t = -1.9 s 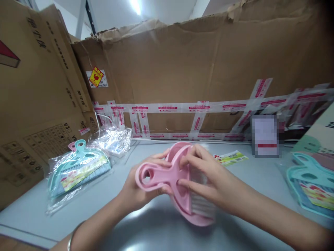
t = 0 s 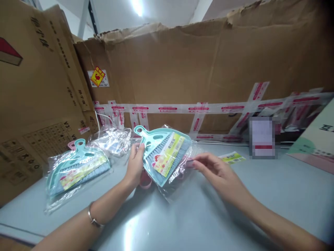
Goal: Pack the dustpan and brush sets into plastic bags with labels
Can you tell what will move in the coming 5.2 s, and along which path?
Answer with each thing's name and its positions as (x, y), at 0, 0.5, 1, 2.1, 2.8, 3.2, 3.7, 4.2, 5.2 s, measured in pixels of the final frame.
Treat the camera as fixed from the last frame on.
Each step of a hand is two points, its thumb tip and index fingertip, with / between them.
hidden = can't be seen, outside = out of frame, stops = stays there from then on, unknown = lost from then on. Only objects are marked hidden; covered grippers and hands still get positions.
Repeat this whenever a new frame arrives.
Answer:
teal dustpan: (166, 152) (173, 157) (189, 162) (146, 138) (148, 155) (142, 149) (150, 171) (169, 198) (171, 186)
teal brush with blue bristles: (163, 149) (170, 155) (186, 159) (187, 131) (180, 154) (176, 155) (184, 156) stops
green and yellow paper label: (169, 154) (179, 163) (197, 164) hidden (235, 157) stops
clear plastic bag: (170, 162) (167, 163) (116, 137) (120, 150) stops
left hand: (146, 144)/(145, 148) (152, 151)/(150, 161) (105, 122)/(100, 118) (143, 147)/(135, 138) (150, 161)/(147, 165) (137, 151)/(125, 148) (127, 117)/(121, 118) (165, 136)/(168, 137) (161, 165)/(165, 159)
right hand: (197, 160)/(197, 161) (190, 165)/(187, 164) (200, 163)/(198, 162) (186, 140)/(185, 136) (188, 163)/(174, 159) (189, 156)/(178, 152) (198, 143)/(193, 139) (181, 177)/(176, 172) (190, 174)/(182, 165)

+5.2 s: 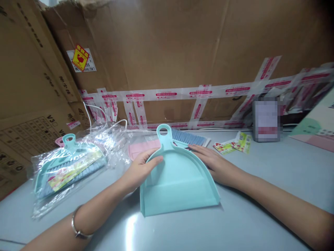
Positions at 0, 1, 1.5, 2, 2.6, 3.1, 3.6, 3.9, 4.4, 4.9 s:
teal dustpan: (177, 180) (181, 183) (160, 187) (183, 190) (188, 193) (187, 204) (185, 206) (185, 207) (188, 181) (186, 182)
teal brush with blue bristles: (187, 141) (205, 136) (197, 169) (183, 181) (182, 180) (180, 188) (178, 190) (178, 191) (185, 174) (183, 173)
green and yellow paper label: (243, 142) (243, 142) (243, 142) (243, 142) (243, 142) (243, 142) (243, 142) (243, 142) (243, 142) (228, 150)
left hand: (163, 156)/(167, 150) (169, 159)/(174, 153) (162, 150)/(171, 155) (177, 167)/(176, 157) (174, 161)/(178, 161) (178, 161)/(178, 167) (175, 162)/(172, 169) (175, 163)/(172, 170) (174, 165)/(174, 159) (173, 166)/(172, 162)
right hand: (195, 163)/(185, 154) (219, 135)/(217, 132) (207, 147)/(205, 145) (193, 164)/(191, 162) (189, 164)/(182, 156) (188, 171)/(177, 162) (186, 173)/(175, 163) (186, 175)/(176, 166) (205, 153)/(195, 147) unknown

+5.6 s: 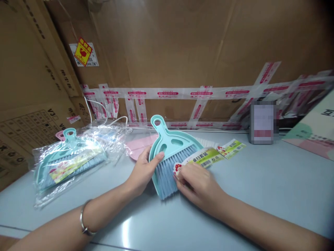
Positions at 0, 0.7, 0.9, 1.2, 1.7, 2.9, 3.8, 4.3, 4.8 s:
teal dustpan: (175, 158) (171, 152) (172, 152) (174, 152) (181, 156) (196, 155) (190, 165) (194, 156) (191, 152)
teal brush with blue bristles: (175, 154) (168, 147) (169, 147) (171, 147) (177, 151) (191, 148) (184, 157) (189, 150) (187, 147)
green and yellow paper label: (199, 161) (179, 151) (179, 149) (181, 151) (190, 158) (204, 155) (199, 164) (201, 158) (198, 156)
clear plastic bag: (112, 139) (112, 139) (112, 139) (112, 139) (112, 139) (116, 135) (157, 126) (178, 132) (179, 136)
left hand: (165, 151)/(162, 146) (161, 147)/(157, 141) (167, 153)/(160, 141) (167, 156)/(160, 144) (172, 159)/(163, 144) (138, 141)/(133, 144) (145, 146)/(156, 131) (164, 165)/(187, 157) (177, 189)/(198, 177)
right hand: (179, 176)/(184, 189) (173, 189)/(163, 175) (175, 189)/(164, 171) (178, 190)/(170, 174) (192, 151)/(191, 148) (200, 149)/(200, 141) (196, 154)/(195, 144) (196, 157)/(197, 145) (193, 157)/(192, 146)

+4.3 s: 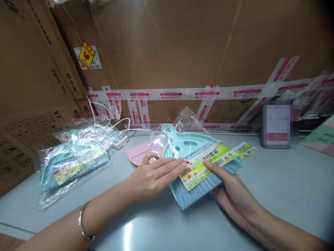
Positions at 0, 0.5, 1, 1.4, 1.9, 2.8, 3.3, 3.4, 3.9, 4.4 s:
teal dustpan: (198, 162) (195, 157) (198, 157) (196, 156) (175, 147) (183, 145) (191, 144) (188, 143) (177, 142) (183, 145)
teal brush with blue bristles: (194, 155) (191, 151) (194, 150) (193, 150) (173, 142) (180, 140) (187, 139) (184, 138) (175, 136) (181, 138)
green and yellow paper label: (207, 165) (203, 162) (203, 168) (201, 165) (170, 143) (177, 145) (184, 143) (180, 144) (174, 143) (179, 148)
clear plastic bag: (180, 138) (181, 142) (187, 141) (190, 149) (171, 143) (180, 155) (187, 157) (184, 156) (177, 149) (179, 147)
left hand: (166, 172)/(190, 164) (179, 199)/(203, 186) (164, 155)/(165, 145) (183, 175)/(173, 154) (161, 153)/(160, 146) (172, 163)/(163, 152) (177, 195)/(172, 151) (169, 168)/(166, 155) (156, 154)/(151, 161) (157, 157)/(152, 142)
right hand: (201, 163)/(202, 150) (198, 164)/(197, 150) (201, 163)/(203, 147) (197, 164)/(201, 148) (210, 171)/(216, 166) (202, 160)/(203, 173) (213, 157)/(223, 175) (207, 160)/(214, 176) (196, 187)/(201, 147) (210, 156)/(220, 133)

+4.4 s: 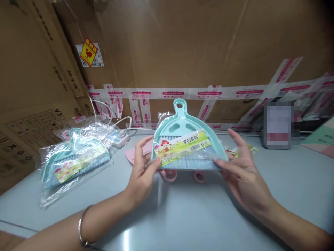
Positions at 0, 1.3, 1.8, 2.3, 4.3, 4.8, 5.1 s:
pink dustpan: (140, 152) (140, 152) (142, 153) (152, 150) (177, 185) (172, 191) (185, 201)
pink brush with white bristles: (200, 172) (200, 172) (200, 172) (200, 172) (261, 120) (188, 178) (186, 184)
teal brush with blue bristles: (184, 137) hidden outside stops
green and yellow paper label: (182, 147) hidden hidden hidden outside stops
clear plastic bag: (186, 145) hidden outside stops
left hand: (160, 156)/(155, 140) (172, 176)/(178, 186) (174, 186)/(172, 177) (148, 155)/(164, 150) (163, 154)/(158, 136) (169, 157)/(166, 142) (179, 168)/(174, 147)

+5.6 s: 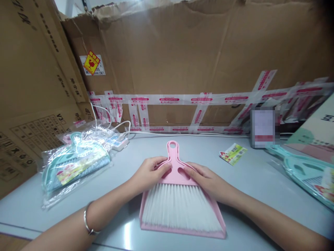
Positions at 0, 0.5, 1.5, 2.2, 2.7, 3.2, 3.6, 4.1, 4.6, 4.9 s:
pink dustpan: (180, 197) (179, 202) (180, 199) (180, 182) (176, 173) (174, 168) (174, 168) (182, 164) (182, 169) (183, 170)
pink brush with white bristles: (177, 184) (176, 187) (176, 186) (178, 174) (174, 165) (172, 159) (172, 158) (178, 155) (177, 159) (178, 160)
green and yellow paper label: (233, 153) (233, 153) (233, 153) (234, 154) (207, 149) (177, 173) (177, 169) (186, 165) stops
left hand: (172, 164)/(173, 171) (173, 165)/(167, 175) (176, 164)/(175, 172) (171, 165)/(172, 161) (167, 157)/(167, 155) (167, 154)/(164, 153) (172, 166)/(163, 152) (174, 163)/(163, 147) (115, 143)/(111, 133) (102, 140)/(96, 133)
right hand: (182, 166)/(176, 172) (180, 170)/(180, 179) (181, 167)/(182, 177) (232, 150)/(239, 149) (207, 149)/(214, 150) (183, 161)/(193, 164) (185, 160)/(195, 166) (184, 163)/(180, 158) (186, 163)/(182, 159) (188, 166)/(183, 161)

